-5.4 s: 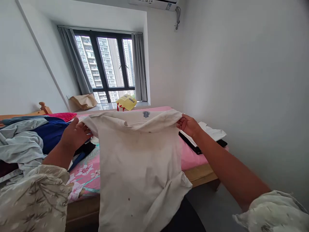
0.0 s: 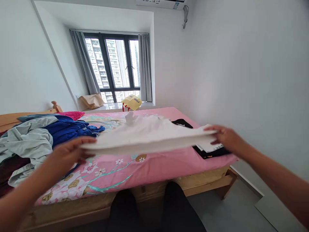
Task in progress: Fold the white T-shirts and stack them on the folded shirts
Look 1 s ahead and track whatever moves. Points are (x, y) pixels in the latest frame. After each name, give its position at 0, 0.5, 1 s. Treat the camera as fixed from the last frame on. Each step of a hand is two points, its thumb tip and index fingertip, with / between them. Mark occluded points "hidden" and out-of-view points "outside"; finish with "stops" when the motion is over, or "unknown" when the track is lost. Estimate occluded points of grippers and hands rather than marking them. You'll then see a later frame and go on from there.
white T-shirt with small black calligraphy on the chest: (146, 133) (152, 188) (149, 176)
right hand: (212, 134)/(206, 131) outside (195, 190)/(194, 193)

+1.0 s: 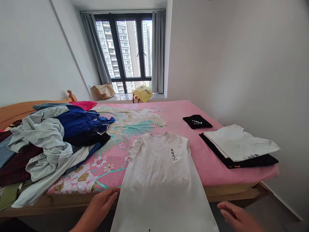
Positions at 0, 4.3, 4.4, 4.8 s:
white T-shirt with small black calligraphy on the chest: (162, 184) (161, 169) stops
left hand: (119, 192)/(124, 191) (120, 143)/(120, 145) (122, 139)/(120, 141) (145, 136)/(146, 137)
right hand: (220, 211)/(217, 212) (202, 143)/(203, 142) (201, 140)/(203, 139) (177, 139)/(176, 138)

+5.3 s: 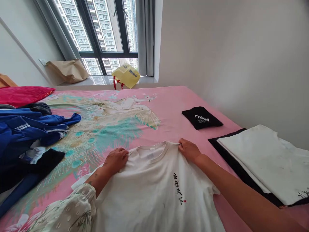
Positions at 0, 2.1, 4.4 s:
white T-shirt with small black calligraphy on the chest: (157, 206) (153, 201) outside
left hand: (128, 155)/(128, 155) (89, 166)/(89, 169) unknown
right hand: (182, 146)/(180, 146) (213, 158)/(213, 157) unknown

